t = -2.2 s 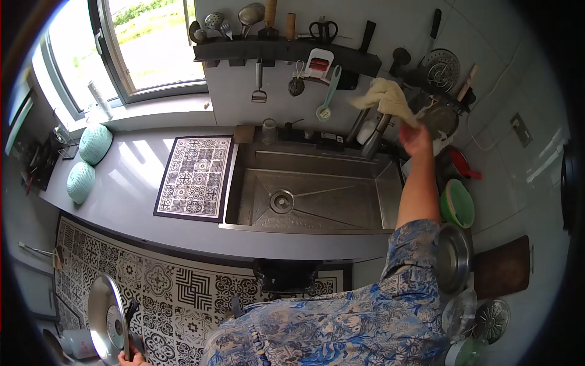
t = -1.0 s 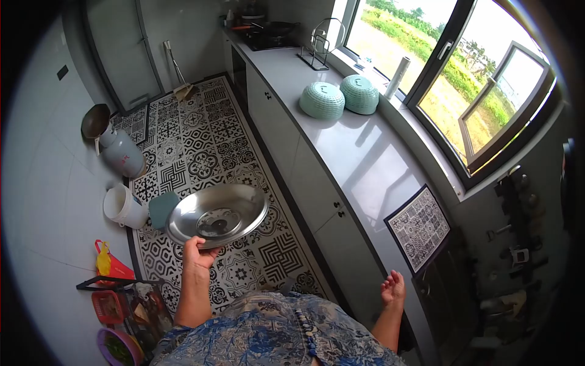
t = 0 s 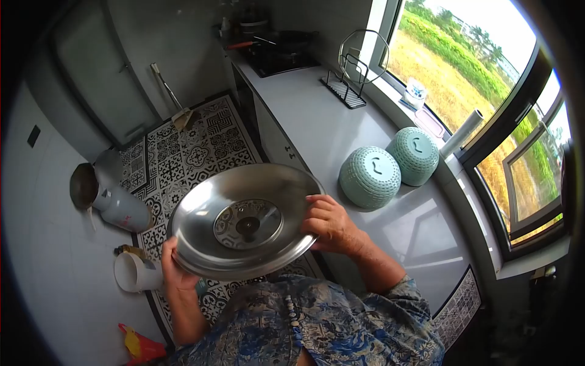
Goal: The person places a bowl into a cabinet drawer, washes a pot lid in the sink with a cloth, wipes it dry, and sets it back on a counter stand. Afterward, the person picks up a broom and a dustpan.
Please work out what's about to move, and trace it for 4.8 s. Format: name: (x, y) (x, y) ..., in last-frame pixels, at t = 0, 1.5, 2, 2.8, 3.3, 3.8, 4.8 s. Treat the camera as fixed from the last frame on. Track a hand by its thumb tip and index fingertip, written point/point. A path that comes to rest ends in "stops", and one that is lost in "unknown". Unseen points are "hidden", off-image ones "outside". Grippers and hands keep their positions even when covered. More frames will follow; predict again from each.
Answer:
stainless steel pot lid: (247, 221) (363, 70) (357, 71) (354, 69) (349, 66) stops
left hand: (175, 239)/(192, 227) (212, 85)/(217, 88) (216, 82)/(224, 84) (238, 71)/(245, 73) (239, 75)/(244, 77) (226, 118)/(226, 119) (169, 195)/(170, 195)
right hand: (307, 239)/(308, 229) (361, 41)/(369, 47) (351, 42)/(360, 46) (344, 46)/(351, 40) (319, 79)/(324, 71) (311, 126)/(315, 123) (227, 107)/(229, 107)

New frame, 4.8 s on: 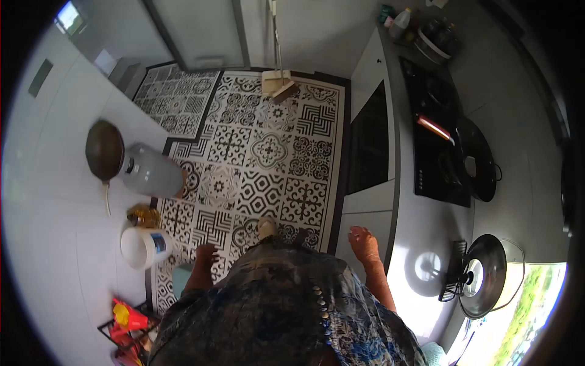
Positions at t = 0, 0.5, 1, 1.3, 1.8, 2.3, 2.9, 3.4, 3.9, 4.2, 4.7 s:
long-handled cream broom: (279, 53) (279, 53) (279, 53) (279, 53) (279, 53) (279, 53) (278, 46) (295, 52) (305, 94) (301, 94) (324, 86)
left hand: (214, 249)/(215, 249) (201, 203)/(201, 206) (210, 149)/(210, 150) (210, 128)/(212, 129) (199, 72)/(200, 74) (215, 54)/(216, 58) (204, 35)/(202, 40) (263, 1)/outside (268, 12)/(268, 13) (267, 16)/(265, 17) (245, 22)/(245, 22)
right hand: (351, 235)/(353, 229) (335, 217)/(337, 217) (343, 158)/(343, 159) (335, 93)/(335, 97) (298, 58)/(300, 63) (296, 8)/(295, 13) (268, 7)/(276, 9) (293, 8)/(295, 12) (315, 36)/(316, 46) (324, 48)/(318, 49) (334, 36)/(332, 41)

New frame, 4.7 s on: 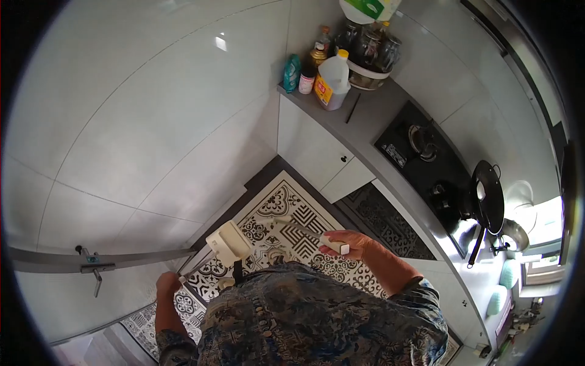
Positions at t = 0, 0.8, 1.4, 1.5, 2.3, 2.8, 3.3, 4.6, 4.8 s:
long-handled cream broom: (311, 233) (278, 237) (290, 206) (291, 204) (254, 255) (248, 257) (230, 303) (198, 336) (210, 345)
long-handled cream dustpan: (229, 243) (233, 247) (232, 248) (232, 248) (236, 284) (229, 314) (231, 321) (252, 327) (267, 327)
left hand: (178, 285)/(176, 283) (189, 285)/(186, 276) (193, 285)/(192, 281) (196, 290)/(196, 286) (210, 355)/(205, 349) outside outside outside outside
right hand: (330, 239)/(324, 236) (303, 268)/(300, 253) (315, 244)/(312, 228) (304, 239)/(303, 225) (284, 303)/(276, 289) (267, 293)/(268, 291) (238, 319)/(237, 308) (197, 343)/(199, 342) (213, 349)/(212, 347)

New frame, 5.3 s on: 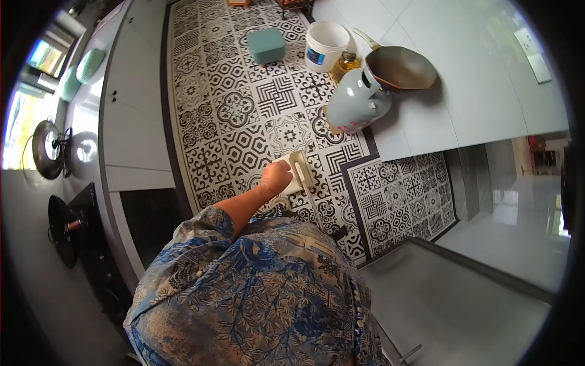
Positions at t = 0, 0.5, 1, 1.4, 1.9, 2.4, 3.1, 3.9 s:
long-handled cream broom: (313, 205) (381, 221) (401, 179) (378, 193) (350, 191) (319, 189) (332, 174) (370, 198)
long-handled cream dustpan: (296, 172) (325, 172) (364, 173) (356, 169) (329, 172) (262, 184) (258, 183) (295, 181)
left hand: (287, 171)/(288, 166) (299, 161)/(297, 159) (329, 181)/(327, 176) (344, 175)/(341, 172) (310, 174)/(308, 170) (255, 191)/(255, 189) (247, 187)/(248, 185) (264, 184)/(264, 183)
right hand: (340, 265)/(340, 258) (367, 261)/(370, 250) (397, 209)/(398, 203) (384, 235)/(384, 224) (374, 241)/(373, 236) (340, 230)/(340, 229) (348, 217)/(347, 214) (392, 236)/(390, 235)

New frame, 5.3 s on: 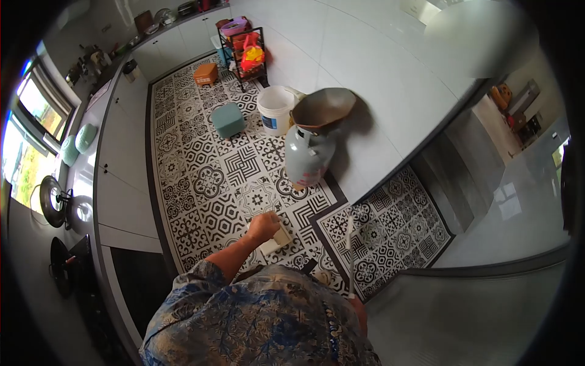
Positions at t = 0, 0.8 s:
long-handled cream broom: (351, 261) (409, 255)
long-handled cream dustpan: (276, 239) (410, 220)
left hand: (277, 225)/(277, 222) (394, 216)/(396, 213)
right hand: (349, 301)/(350, 295) (398, 297)/(397, 290)

